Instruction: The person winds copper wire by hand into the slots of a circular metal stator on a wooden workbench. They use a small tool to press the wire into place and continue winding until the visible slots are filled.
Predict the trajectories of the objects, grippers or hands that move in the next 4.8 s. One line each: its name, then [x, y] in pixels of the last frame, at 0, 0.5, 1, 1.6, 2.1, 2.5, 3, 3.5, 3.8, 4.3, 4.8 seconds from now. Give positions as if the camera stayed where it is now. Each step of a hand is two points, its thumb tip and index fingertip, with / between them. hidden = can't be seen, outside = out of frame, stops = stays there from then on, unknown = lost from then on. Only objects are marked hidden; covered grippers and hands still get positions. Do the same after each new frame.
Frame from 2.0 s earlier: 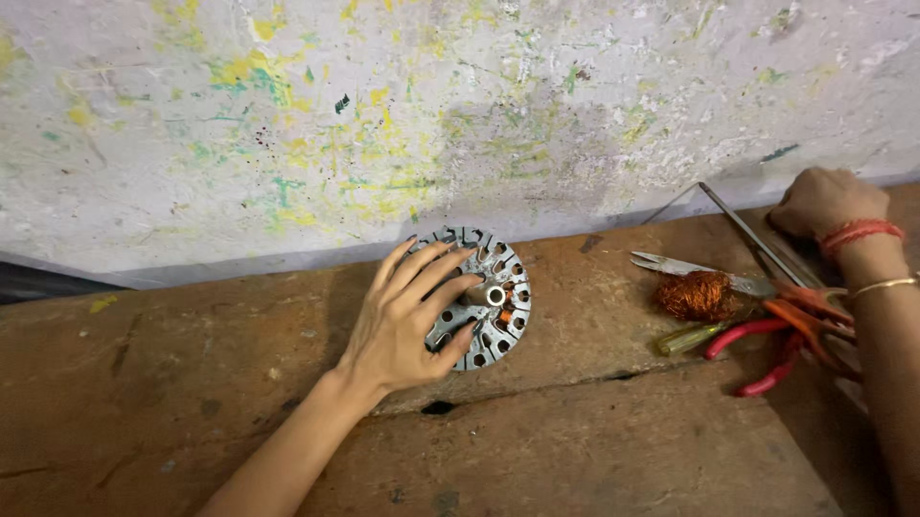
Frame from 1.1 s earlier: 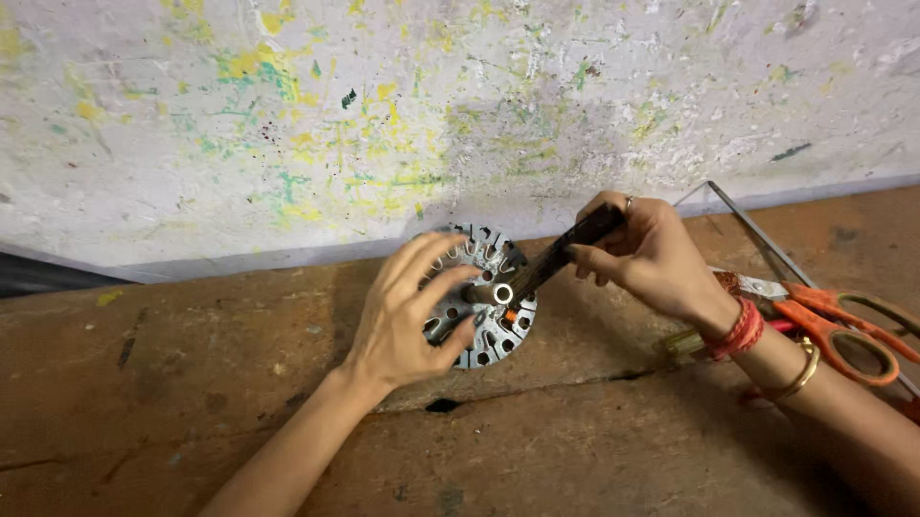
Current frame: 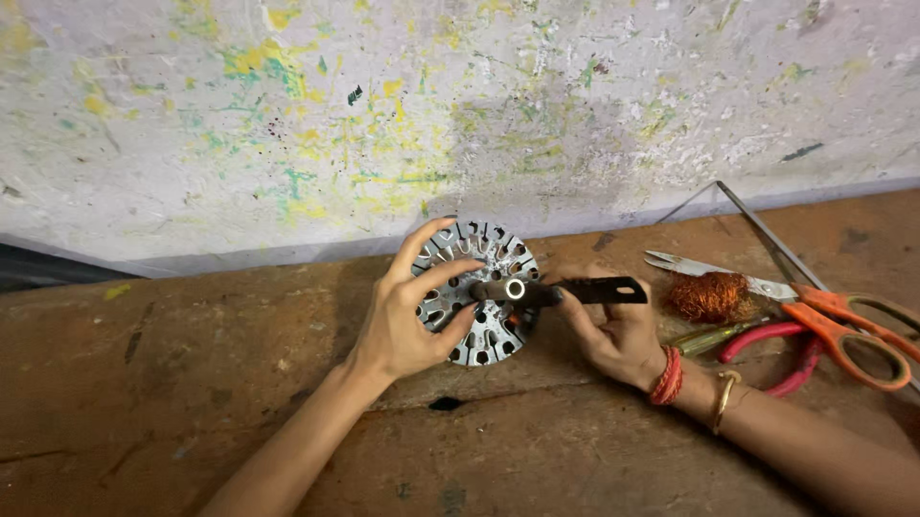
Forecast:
flat black blade: [581, 292] [580, 295] [583, 300] [576, 296] [574, 299] [578, 297] [576, 298] [574, 293] [756, 132] [817, 259] [817, 259]
right hand: [561, 292]/[551, 281] [562, 296]/[550, 281] [558, 298]/[547, 279] [561, 299]/[544, 282] [561, 298]/[544, 284] [561, 295]/[550, 284] [562, 301]/[545, 283] [559, 294]/[540, 278] [749, 158]/[735, 146] [765, 222]/[814, 203] [695, 350]/[666, 318]

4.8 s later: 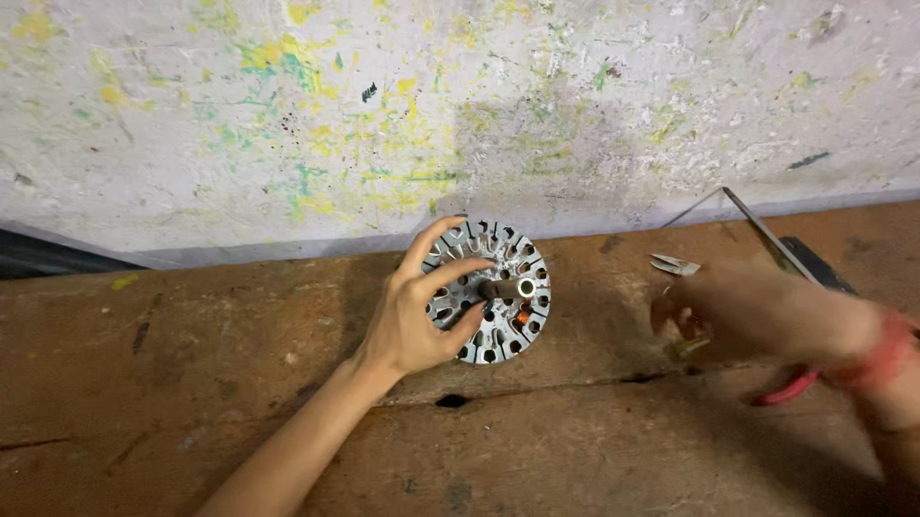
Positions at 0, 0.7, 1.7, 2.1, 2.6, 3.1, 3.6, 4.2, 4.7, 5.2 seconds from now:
round slotted metal stator: [484, 292] [484, 290] [471, 275] [476, 277] [479, 278] [479, 277] [477, 278] [472, 283] [468, 278] [476, 275]
screwdriver with yellow-green handle: [693, 345] [597, 272] [550, 202] [537, 196] [531, 203] [533, 200] [531, 214] [534, 232] [532, 222] [539, 201]
left hand: [479, 314]/[488, 269] [504, 313]/[487, 268] [474, 269]/[459, 254] [477, 271]/[462, 256] [478, 271]/[464, 254] [474, 269]/[461, 253] [479, 269]/[461, 245] [474, 282]/[472, 230] [471, 241]/[477, 180] [474, 239]/[492, 176]
right hand: [694, 355]/[666, 323] [591, 287]/[583, 286] [556, 197]/[545, 207] [537, 189]/[535, 209] [527, 192]/[525, 210] [533, 189]/[532, 212] [524, 211]/[521, 221] [524, 227]/[521, 239] [513, 228]/[516, 229] [526, 223]/[518, 225]

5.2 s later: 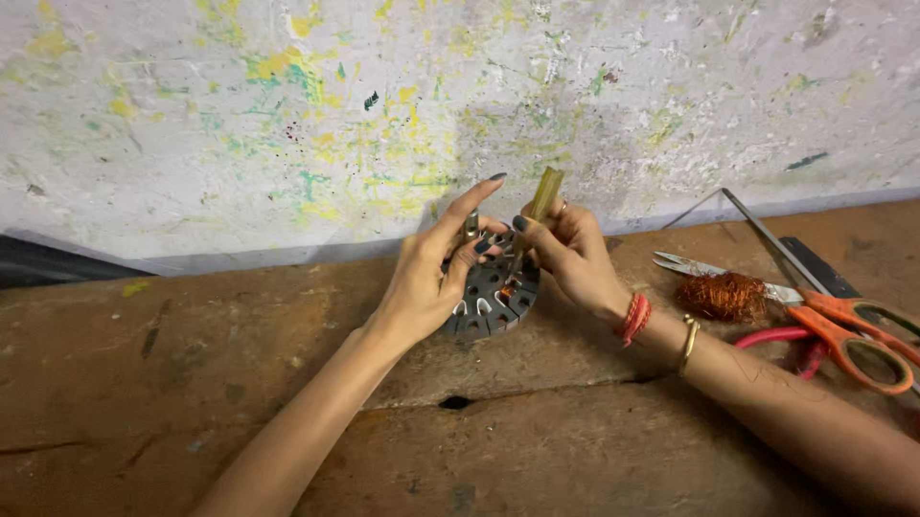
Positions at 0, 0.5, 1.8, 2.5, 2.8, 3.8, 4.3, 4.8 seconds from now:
screwdriver with yellow-green handle: [540, 204] [551, 200] [548, 198] [547, 201] [579, 237] [616, 301] [609, 284] [628, 319]
left hand: [476, 243]/[494, 181] [479, 241]/[495, 180] [476, 231]/[492, 201] [489, 267]/[474, 229] [491, 292]/[476, 246] [488, 289]/[478, 246] [491, 288]/[473, 241] [495, 295]/[477, 244]
right hand: [528, 227]/[520, 228] [529, 221]/[522, 225] [530, 217]/[522, 224] [525, 225]/[518, 224] [554, 254]/[552, 244] [604, 306]/[585, 298] [601, 288]/[588, 278] [605, 312]/[586, 303]

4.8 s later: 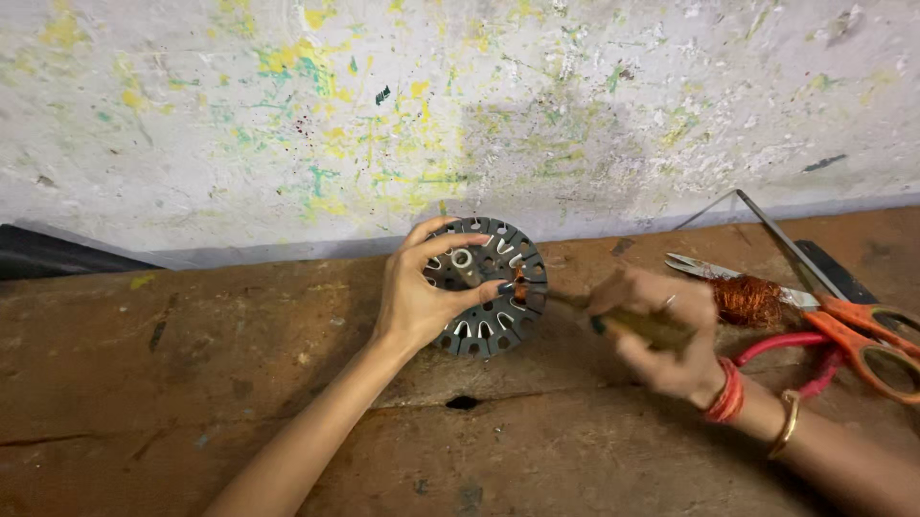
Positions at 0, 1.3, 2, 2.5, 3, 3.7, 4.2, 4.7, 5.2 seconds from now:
screwdriver with yellow-green handle: [635, 320] [604, 322] [606, 327] [618, 305] [627, 306] [602, 321] [673, 272] [864, 263] [883, 276]
left hand: [500, 293]/[483, 242] [502, 302]/[493, 247] [500, 302]/[491, 248] [499, 302]/[490, 249] [502, 303]/[493, 249] [506, 307]/[505, 253] [505, 307]/[502, 254] stops
right hand: [612, 313]/[593, 303] [588, 322]/[579, 310] [580, 327]/[574, 308] [589, 308]/[578, 297] [599, 305]/[588, 297] [579, 319]/[573, 306] [634, 270]/[617, 252] [855, 233]/[866, 223] [571, 289]/[550, 245]

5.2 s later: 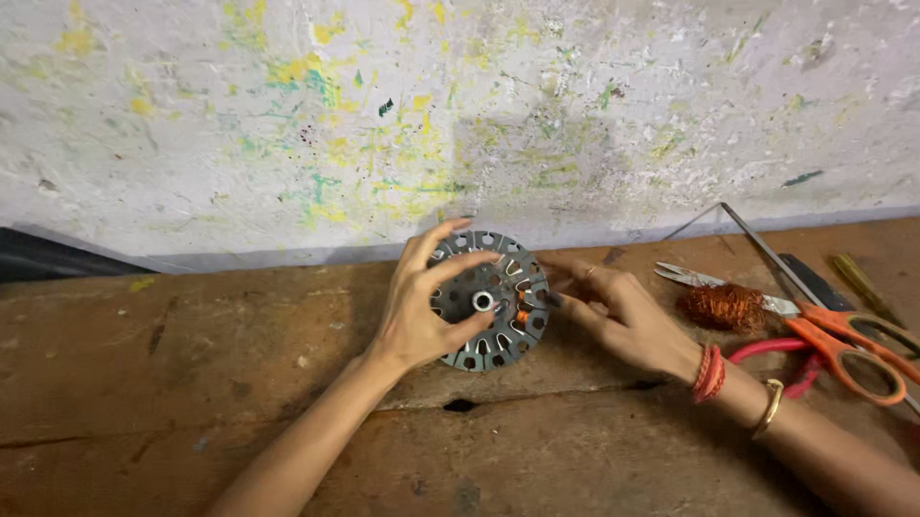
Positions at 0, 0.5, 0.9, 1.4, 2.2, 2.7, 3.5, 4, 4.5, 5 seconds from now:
left hand: [494, 313]/[491, 258] [473, 284]/[475, 267] [480, 296]/[482, 271] [472, 292]/[474, 265] [488, 289]/[468, 257] [483, 296]/[471, 273] [471, 285]/[482, 264] [473, 291]/[484, 270] [467, 287]/[480, 267] [476, 292]/[488, 271]
right hand: [562, 298]/[542, 255] [564, 288]/[555, 279] [578, 274]/[566, 263] [580, 285]/[565, 281] [556, 300]/[534, 269] [560, 312]/[551, 293] [561, 306]/[559, 298] [567, 286]/[567, 280] [572, 281]/[573, 277] [586, 283]/[577, 282]

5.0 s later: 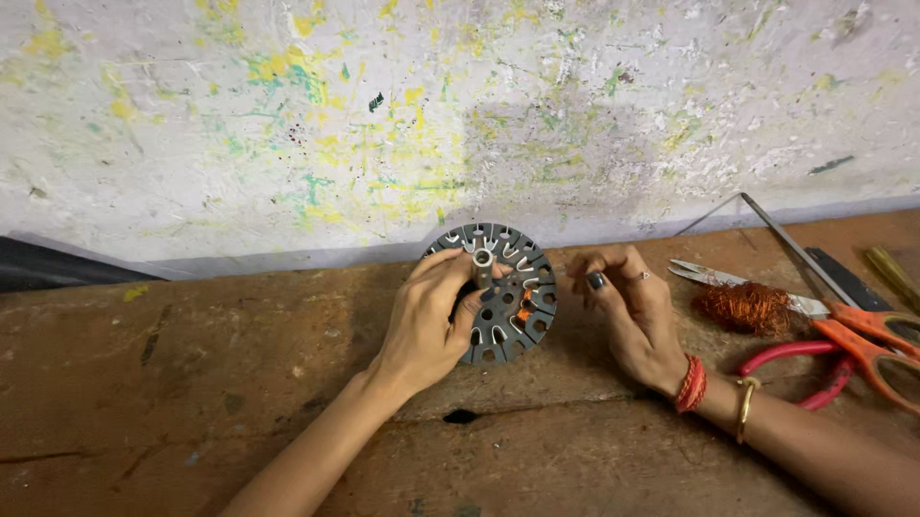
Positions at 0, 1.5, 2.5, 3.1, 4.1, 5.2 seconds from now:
right hand: [596, 277]/[588, 276] [562, 305]/[558, 305] [608, 272]/[598, 273] [602, 271]/[591, 223] [563, 314]/[551, 296] [591, 266]/[579, 270]

